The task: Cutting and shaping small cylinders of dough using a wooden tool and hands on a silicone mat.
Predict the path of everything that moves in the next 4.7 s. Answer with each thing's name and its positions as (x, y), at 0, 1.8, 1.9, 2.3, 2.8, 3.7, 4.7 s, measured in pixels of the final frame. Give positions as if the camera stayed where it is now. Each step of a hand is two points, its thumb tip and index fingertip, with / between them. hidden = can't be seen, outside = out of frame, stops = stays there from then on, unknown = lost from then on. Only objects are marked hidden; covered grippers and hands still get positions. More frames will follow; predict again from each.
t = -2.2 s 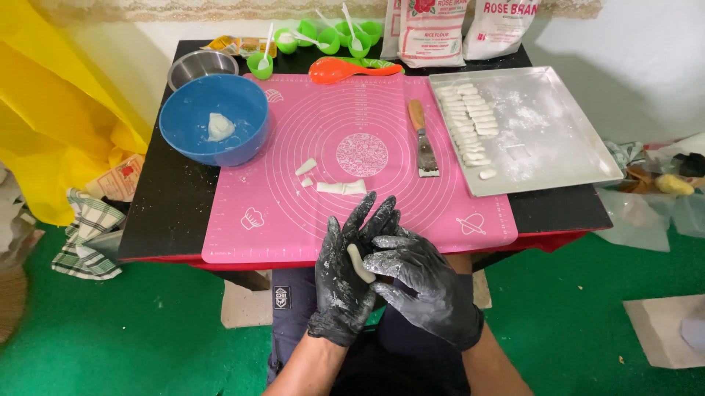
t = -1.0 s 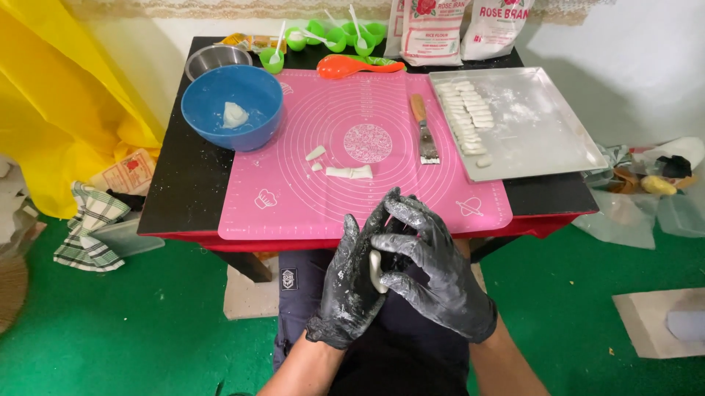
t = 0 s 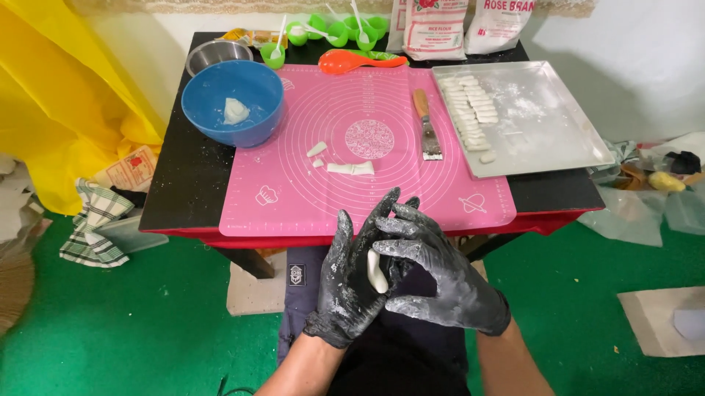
rolled white dough cylinder: (376, 271) (380, 282) (385, 279) (373, 272) (352, 263) hidden (407, 235)
left hand: (346, 214)/(396, 193) (366, 243)/(401, 213) (388, 251)/(404, 215) (342, 223)/(393, 206) (319, 233)/(362, 199) (383, 232)/(390, 205) (347, 208)/(368, 189)
right hand: (382, 298)/(377, 247) (373, 239)/(381, 194) (379, 231)/(390, 186) (392, 229)/(386, 198) (359, 274)/(367, 245) (381, 261)/(374, 249) (412, 237)/(408, 222)

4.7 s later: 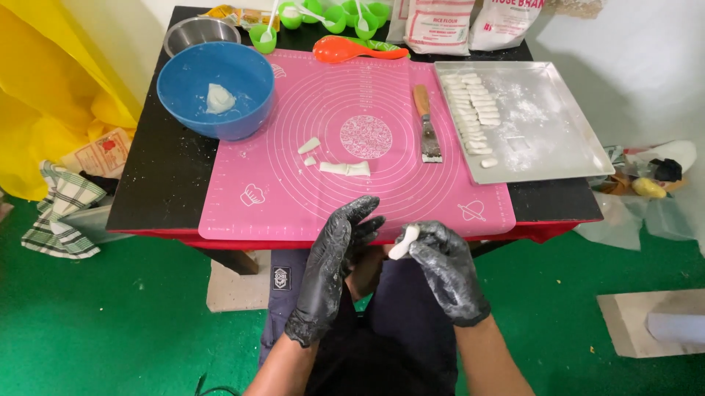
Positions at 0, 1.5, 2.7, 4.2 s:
rolled white dough cylinder: (404, 243) hidden hidden (491, 125)
left hand: (344, 216)/(366, 194) (357, 191)/(360, 167) (359, 193)/(360, 170) (366, 138)/(363, 133)
right hand: (410, 245)/(406, 229) (500, 131)/(503, 124) (498, 134)/(500, 118) (421, 129)/(424, 115)

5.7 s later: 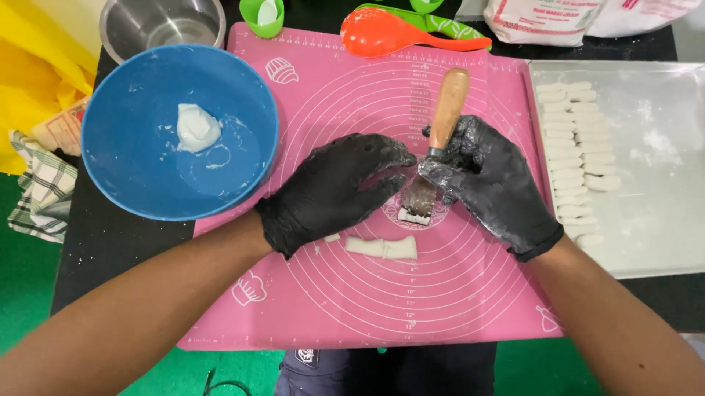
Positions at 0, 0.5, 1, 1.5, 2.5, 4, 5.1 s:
wooden-handled metal scraper: (437, 148) (458, 126) (455, 117) (454, 102) (478, 96) (485, 116) (439, 141)
left hand: (401, 179)/(412, 159) (405, 199)/(406, 188) (407, 196)/(393, 193) (403, 183)/(400, 181) (403, 177)/(401, 177) (407, 195)/(410, 185) (401, 171)/(412, 156)
right hand: (428, 165)/(432, 139) (451, 149)/(453, 114) (434, 167)/(439, 110) (429, 179)/(441, 108) (425, 186)/(443, 122) (462, 153)/(465, 121) (434, 168)/(434, 142)

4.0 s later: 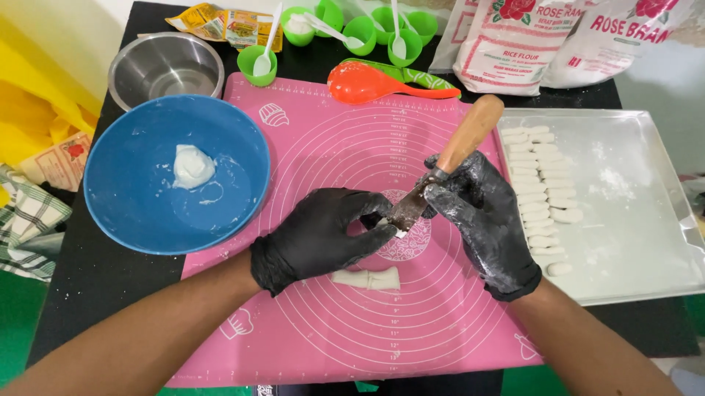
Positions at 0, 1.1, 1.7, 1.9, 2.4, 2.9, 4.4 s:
wooden-handled metal scraper: (443, 168) (414, 188) (414, 187) (401, 205) (397, 210) (422, 191) (413, 202)
left hand: (388, 230)/(391, 221) (382, 209)/(391, 194) (375, 206)/(391, 193) (375, 205)/(389, 198) (374, 205)/(389, 191) (375, 207)/(391, 190) (377, 212)/(392, 196)
right hand: (436, 192)/(437, 164) (412, 205)/(411, 182) (409, 211)/(408, 181) (403, 221)/(400, 199) (399, 228)/(398, 208) (416, 212)/(414, 185) (406, 231)/(401, 207)

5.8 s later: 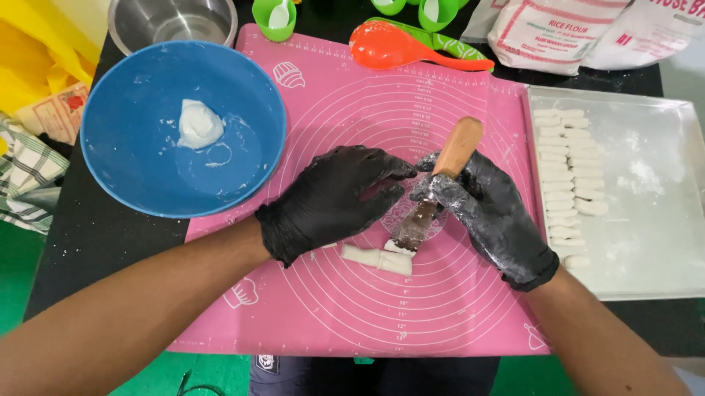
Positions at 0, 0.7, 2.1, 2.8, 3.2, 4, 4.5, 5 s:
wooden-handled metal scraper: (436, 187) (440, 185) (426, 202) (409, 240) (448, 186) (433, 206) (421, 214) (482, 172)
short cut white dough piece: (395, 263) (395, 263) (393, 277) (399, 314) (407, 264) (429, 290) (437, 290) (420, 253)
left hand: (395, 192)/(411, 176) (396, 193)/(411, 179) (398, 191)/(408, 186) (392, 193)/(402, 186) (399, 192)/(410, 183) (398, 193)/(403, 187) (396, 193)/(399, 190) (408, 206)/(431, 188)
right hand: (436, 186)/(427, 165) (441, 184)/(432, 163) (425, 206)/(410, 187) (410, 246)/(394, 235) (454, 183)/(439, 179) (441, 200)/(413, 187) (424, 211)/(407, 206) (507, 165)/(480, 148)

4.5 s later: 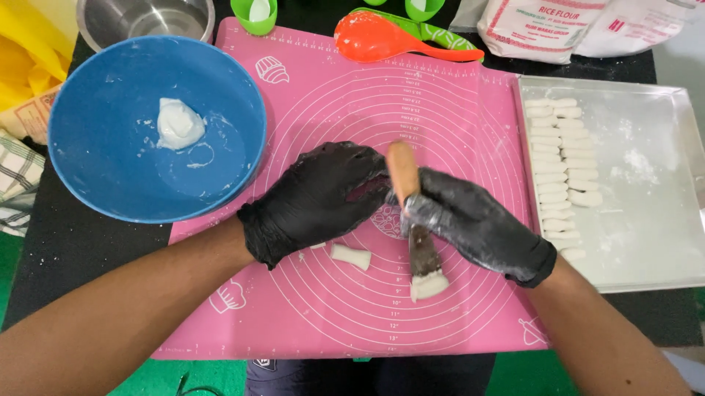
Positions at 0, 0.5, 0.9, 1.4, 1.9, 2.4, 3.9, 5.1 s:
wooden-handled metal scraper: (412, 210) (473, 165) (491, 142) (495, 139) (503, 144) (506, 162) (497, 177) (490, 172)
short cut white dough piece: (430, 287) (411, 250) (404, 209) (403, 201) (403, 195) (403, 192) stops
left hand: (386, 189)/(389, 185) (397, 202)/(420, 183) (392, 188)/(406, 208) (395, 180)/(413, 203) (392, 176)/(414, 199) (392, 176)/(415, 197) (389, 173)/(405, 201) (389, 175)/(406, 198)
right hand: (414, 207)/(397, 202) (499, 157)/(471, 140) (504, 141)/(488, 117) (505, 140)/(495, 122) (511, 148)/(513, 121) (503, 170)/(507, 141) (478, 187)/(482, 164) (472, 185)/(483, 160)

